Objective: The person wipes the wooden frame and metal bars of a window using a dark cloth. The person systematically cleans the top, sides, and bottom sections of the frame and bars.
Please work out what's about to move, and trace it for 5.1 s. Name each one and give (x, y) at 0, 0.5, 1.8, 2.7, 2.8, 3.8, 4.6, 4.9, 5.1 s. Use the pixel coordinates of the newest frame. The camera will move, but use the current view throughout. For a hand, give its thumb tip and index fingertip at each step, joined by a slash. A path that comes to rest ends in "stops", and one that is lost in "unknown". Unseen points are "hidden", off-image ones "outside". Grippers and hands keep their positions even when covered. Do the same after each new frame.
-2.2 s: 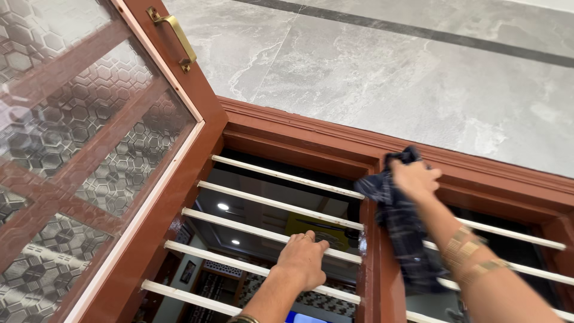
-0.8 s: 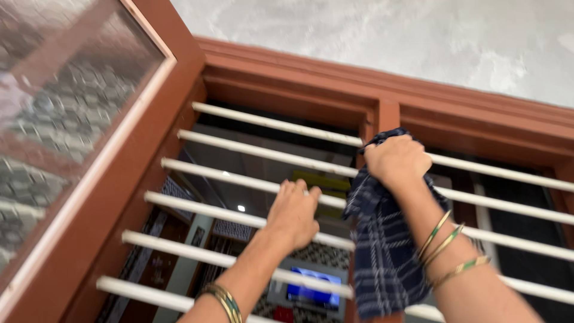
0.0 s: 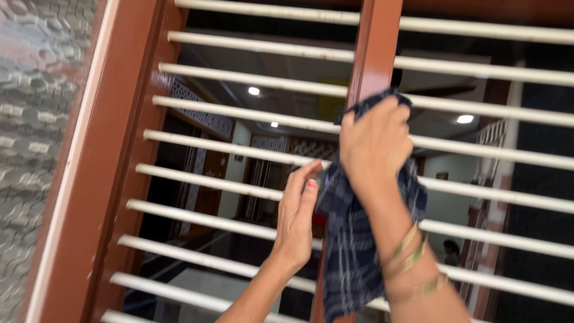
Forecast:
dark blue plaid cloth: (359, 215) (353, 306) outside outside outside outside outside outside outside
left hand: (311, 181)/(321, 165) (303, 267)/(314, 247) outside outside outside outside outside outside outside
right hand: (351, 112)/(385, 115) (322, 258)/(354, 268) outside outside outside outside outside outside outside

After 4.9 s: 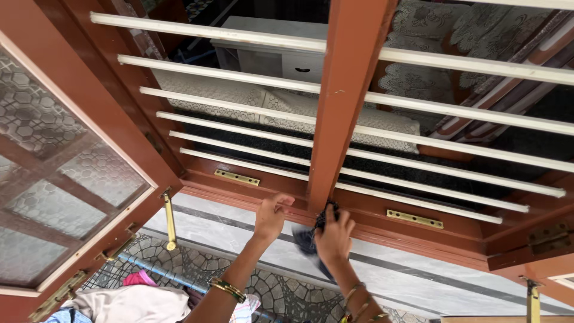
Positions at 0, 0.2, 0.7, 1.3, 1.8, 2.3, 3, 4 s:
dark blue plaid cloth: (316, 238) (346, 238) (323, 215) (313, 241) (333, 258) (308, 247) (227, 206) (253, 209)
left hand: (281, 212)/(291, 201) (283, 214)/(295, 203) (277, 221)/(289, 214) (254, 230)/(266, 223) (248, 228)/(262, 221) (242, 230)/(257, 223) (198, 220)/(209, 213) (243, 189)/(247, 184)
right hand: (320, 234)/(331, 207) (322, 225)/(327, 200) (328, 219)/(343, 194) (321, 237)/(315, 202) (334, 237)/(318, 212) (320, 222)/(308, 202) (223, 209)/(228, 192) (263, 213)/(277, 191)

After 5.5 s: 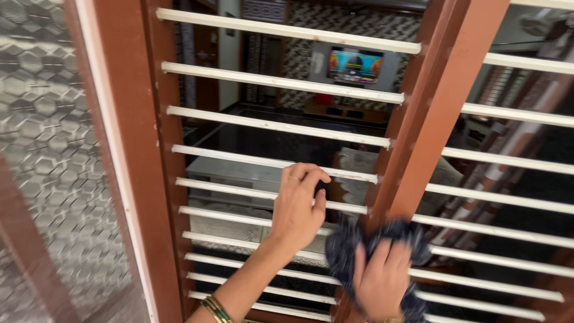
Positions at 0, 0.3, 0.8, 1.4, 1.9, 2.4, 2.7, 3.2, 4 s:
dark blue plaid cloth: (363, 256) (389, 228) (434, 19) outside outside outside outside outside outside
left hand: (320, 194)/(325, 182) (338, 150)/(349, 136) outside outside outside outside outside outside outside
right hand: (361, 253)/(386, 246) (375, 233)/(393, 214) outside outside outside outside outside outside outside

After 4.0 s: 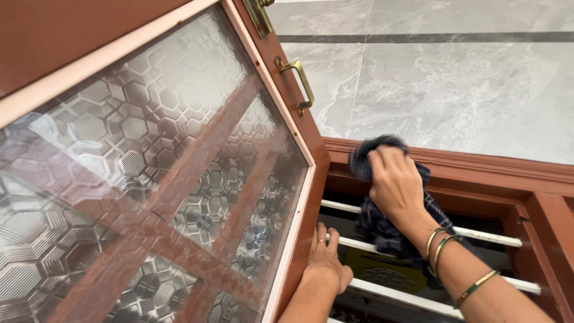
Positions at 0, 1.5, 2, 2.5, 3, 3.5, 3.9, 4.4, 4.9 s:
dark blue plaid cloth: (387, 205) outside (526, 174) (406, 178) (459, 188) (431, 199) (509, 195) (364, 213) (407, 226)
left hand: (340, 270)/(327, 237) (367, 246)/(363, 231) (340, 245)/(341, 221) (336, 242)/(344, 225) (331, 239)/(344, 225) (332, 238)/(342, 221) (334, 243)/(343, 225) (341, 250)/(336, 239) (340, 248)/(346, 227)
right hand: (377, 172)/(369, 153) outside (464, 182)/(469, 165) (376, 148)/(350, 154) (405, 155)/(412, 136) (409, 177)/(414, 151) (459, 181)/(474, 148) (348, 180)/(329, 166) (389, 190)/(369, 178)

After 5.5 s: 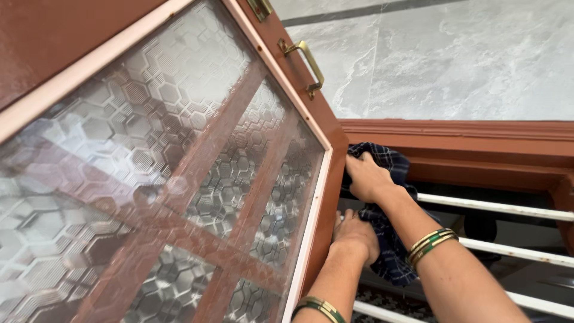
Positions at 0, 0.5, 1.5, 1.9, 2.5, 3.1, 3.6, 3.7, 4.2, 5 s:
dark blue plaid cloth: (386, 211) (539, 236) outside outside outside outside outside outside outside outside
left hand: (362, 253)/(363, 235) (367, 234)/(376, 216) (445, 262)/(433, 234) (436, 265)/(430, 236) (438, 263)/(437, 233) (441, 259)/(443, 228) (445, 264)/(443, 232) (447, 263)/(444, 231) (455, 264)/(452, 231) outside
right hand: (360, 186)/(347, 155) (514, 184)/(477, 157) (554, 202)/(552, 180) (554, 218)/outside (543, 214)/(555, 210) outside outside outside outside outside

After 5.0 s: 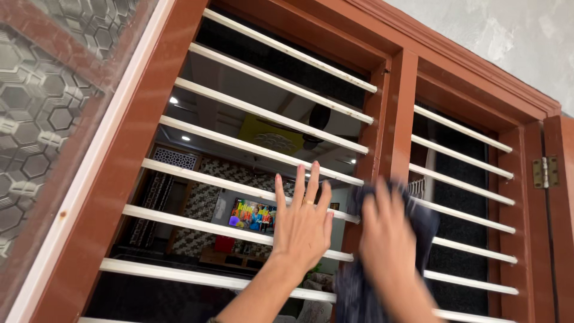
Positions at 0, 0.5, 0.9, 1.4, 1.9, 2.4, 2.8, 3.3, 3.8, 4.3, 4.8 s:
dark blue plaid cloth: (386, 251) (385, 257) outside outside outside outside outside outside outside outside outside
left hand: (332, 213)/(324, 180) (330, 228)/(325, 194) (329, 239)/(327, 200) outside outside outside outside outside outside outside outside
right hand: (377, 227)/(375, 204) (384, 205)/(380, 181) outside outside outside outside outside outside outside outside outside

